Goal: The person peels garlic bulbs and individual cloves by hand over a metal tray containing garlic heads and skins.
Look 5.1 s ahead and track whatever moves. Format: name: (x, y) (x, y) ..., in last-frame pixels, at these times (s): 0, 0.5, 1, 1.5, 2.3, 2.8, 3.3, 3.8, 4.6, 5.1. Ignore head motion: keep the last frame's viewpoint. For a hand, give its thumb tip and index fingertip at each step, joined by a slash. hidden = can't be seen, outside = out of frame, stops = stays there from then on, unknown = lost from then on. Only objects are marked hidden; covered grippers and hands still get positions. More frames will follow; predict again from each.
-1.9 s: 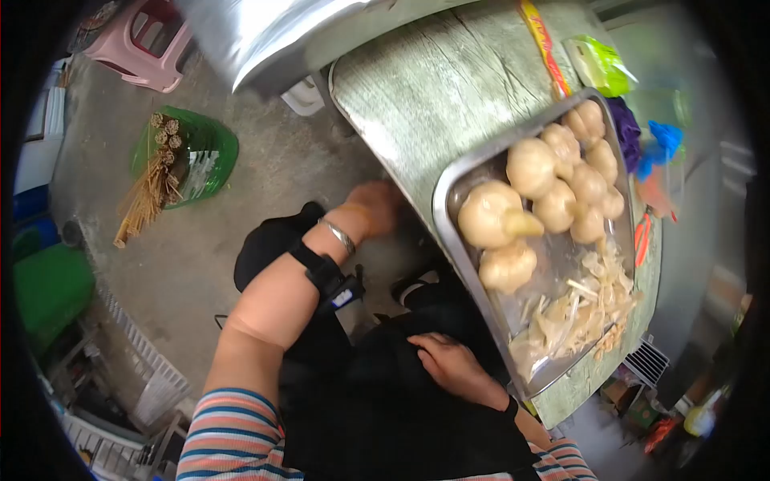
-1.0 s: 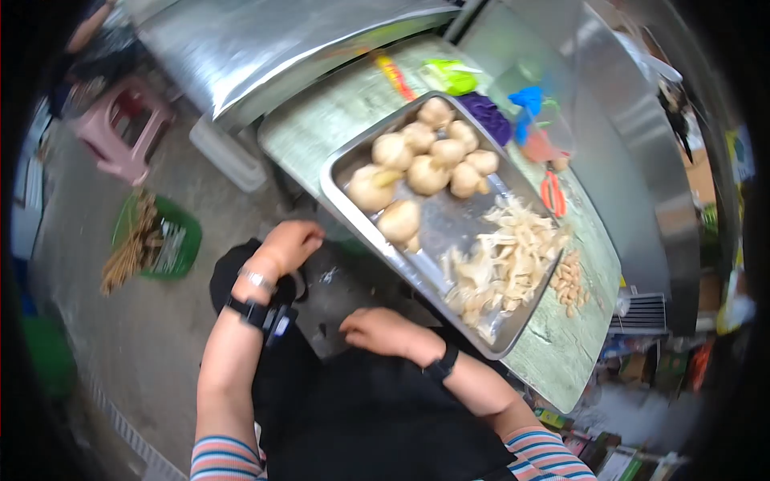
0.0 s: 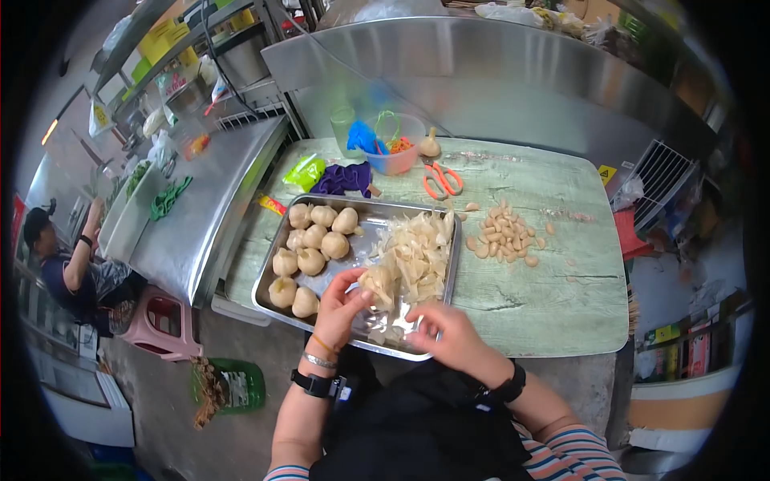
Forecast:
partly peeled garlic bulb: (378, 284) (374, 288) (377, 291) (370, 294) (360, 273) (380, 305) stops
left hand: (369, 290)/(365, 269) (364, 296)/(360, 272) (370, 297)/(366, 282) (349, 279)/(360, 274) (356, 276)/(357, 266) (339, 270)/(347, 270) (370, 291)/(362, 270) (367, 290)/(364, 273) (372, 290)/(371, 275) (348, 278)/(360, 271)
right hand: (406, 345)/(407, 329) (373, 300)/(379, 271) (378, 302)/(377, 274) (371, 306)/(366, 276) (367, 290)/(362, 266) (370, 287)/(367, 273) (375, 280)/(372, 273) (376, 287)/(376, 281) (378, 288)/(383, 283) (392, 273)/(393, 273)

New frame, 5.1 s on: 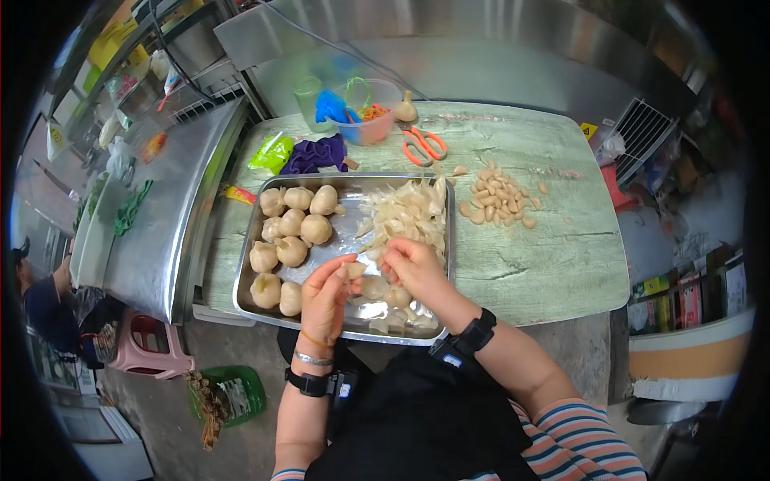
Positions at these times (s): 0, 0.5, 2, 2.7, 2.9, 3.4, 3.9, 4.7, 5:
partly peeled garlic bulb: (397, 296) (397, 296) (397, 296) (397, 296) (397, 296) (397, 296) (397, 296) (367, 276) (369, 264)
left hand: (339, 266)/(351, 255) (350, 265)/(353, 251) (345, 258)/(353, 250) (343, 262)/(339, 247) (343, 263)/(338, 247) (351, 274)/(347, 263) (386, 285)/(392, 271) (364, 270)/(360, 261) (354, 265)/(353, 258)
right hand: (385, 253)/(386, 252) (373, 265)/(373, 263) (356, 291)/(348, 261) (375, 260)/(376, 253) (376, 256)/(376, 250) (373, 267)/(371, 251) (407, 232)/(396, 229) (404, 228)/(399, 229) (364, 278)/(369, 241)

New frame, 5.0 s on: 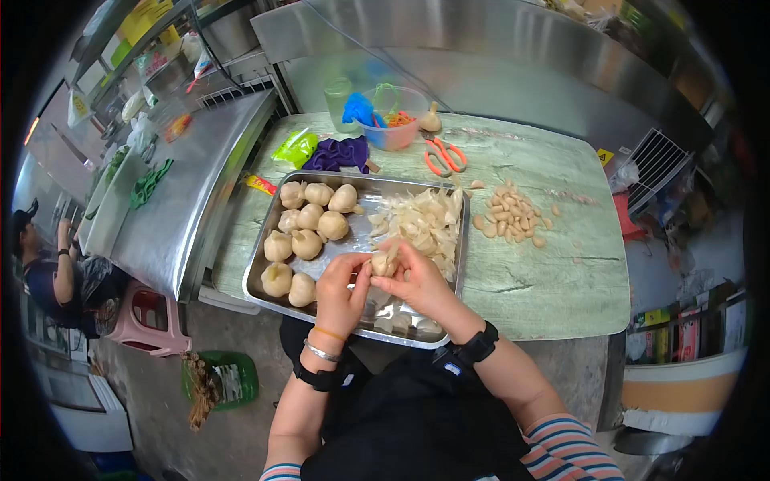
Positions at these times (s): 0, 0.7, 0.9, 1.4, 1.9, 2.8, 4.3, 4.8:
partly peeled garlic bulb: (384, 263) (385, 282) stops
garlic clove: hidden (357, 257) (370, 263) (381, 273) (376, 266) (375, 271) (425, 261) (418, 258)
left hand: (369, 263)/(368, 257) (356, 262)/(353, 244) (372, 270)/(372, 251) (380, 275)/(386, 258) (368, 267)/(373, 252) (373, 270)/(372, 253) (361, 260)/(354, 247) (377, 281)/(371, 275)
right hand: (376, 277)/(385, 243) (380, 275)/(385, 252) (383, 268)/(383, 257) (388, 276)/(393, 273) (405, 248)/(407, 248) (387, 269)/(391, 266) (407, 246)/(412, 234) (403, 246)/(394, 243)

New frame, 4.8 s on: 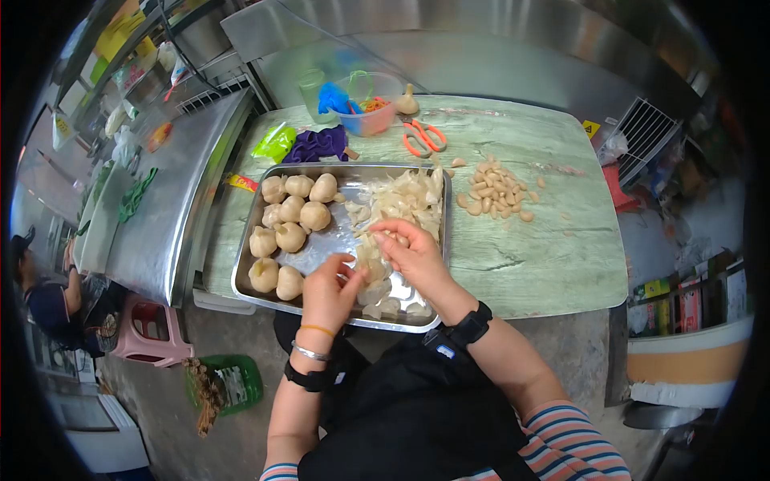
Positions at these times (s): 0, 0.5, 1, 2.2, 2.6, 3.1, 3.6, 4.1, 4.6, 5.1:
garlic clove: hidden (366, 256) (368, 252) (354, 265) (352, 257) (318, 247) (352, 258) (359, 261) (357, 260) (353, 254)
left hand: (360, 267)/(354, 262) (372, 261)/(364, 250) (370, 257)/(361, 245) (349, 255)/(353, 243) (354, 258)/(356, 245) (307, 243)/(318, 233) (339, 251)/(345, 242) (349, 254)/(354, 244) (356, 260)/(358, 244) (345, 247)/(347, 237)
right hand: (383, 230)/(375, 228) (370, 245)/(372, 246) (379, 237)/(377, 231) (386, 237)/(386, 222) (391, 228)/(389, 222) (386, 233)/(386, 220) (365, 262)/(367, 258) (366, 260)/(368, 256) (369, 256)/(369, 256) (372, 239)/(374, 225)

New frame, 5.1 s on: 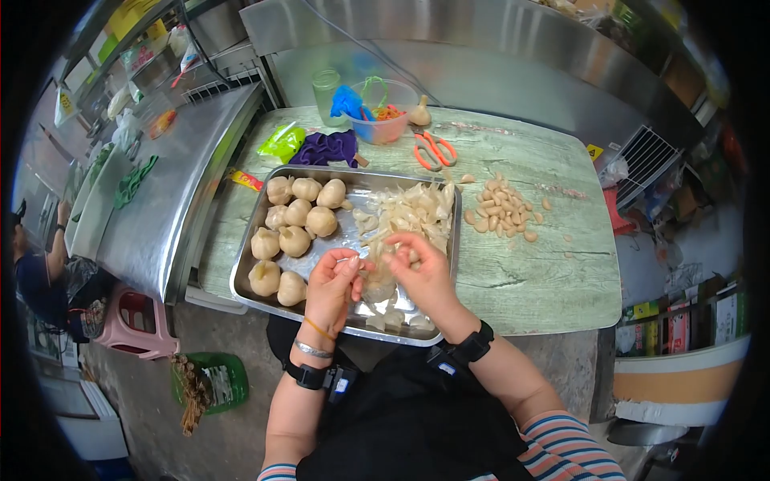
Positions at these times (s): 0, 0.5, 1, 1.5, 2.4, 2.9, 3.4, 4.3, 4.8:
garlic clove: (362, 265) (353, 277) (398, 269) hidden hidden hidden hidden hidden hidden
left hand: (354, 257)/(356, 247) (306, 245)/(348, 232) (347, 260)/(354, 237) (381, 313)/(386, 306) (362, 261)/(358, 254) (370, 273)/(362, 258) (370, 279)/(369, 273) (345, 258)/(347, 247) (364, 264)/(366, 258)
right hand: (385, 251)/(387, 237) (368, 273)/(371, 253) (376, 264)/(377, 260) (402, 243)/(396, 254) (378, 273)/(374, 260) (381, 271)/(378, 263) (380, 276)/(379, 276) (400, 253)/(398, 257) (379, 271)/(377, 261)

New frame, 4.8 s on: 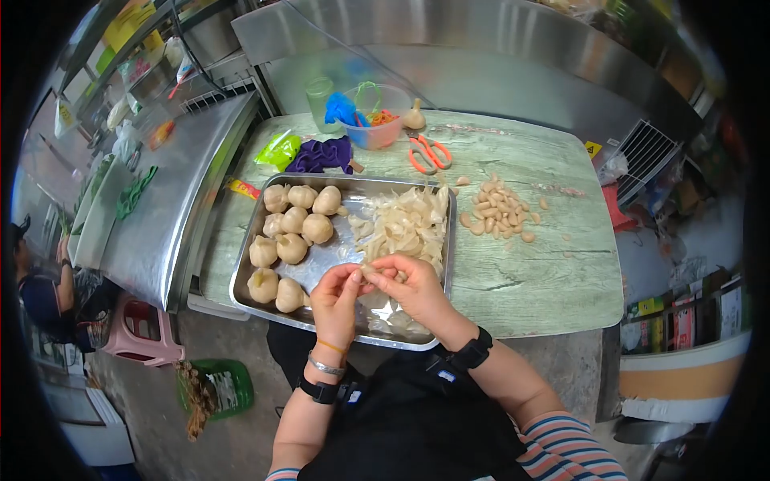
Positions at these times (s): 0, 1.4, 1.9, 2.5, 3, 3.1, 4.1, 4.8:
partly peeled garlic bulb: (375, 292) (375, 292) (375, 292) (375, 292) (375, 292) (366, 295) (374, 268) (370, 260)
left hand: (358, 270)/(360, 264) (360, 269)/(366, 269) (368, 278)/(365, 278) (341, 288)/(350, 284) (365, 284)/(352, 276) (371, 291)/(357, 279) (375, 285)/(364, 269) (372, 262)/(358, 242)
right hand: (373, 276)/(371, 267) (378, 263)/(378, 260) (390, 255)/(384, 261) (539, 158)/(515, 164) (457, 227)/(451, 218) (414, 263)/(410, 246) (386, 270)/(377, 248) (382, 266)/(385, 248)

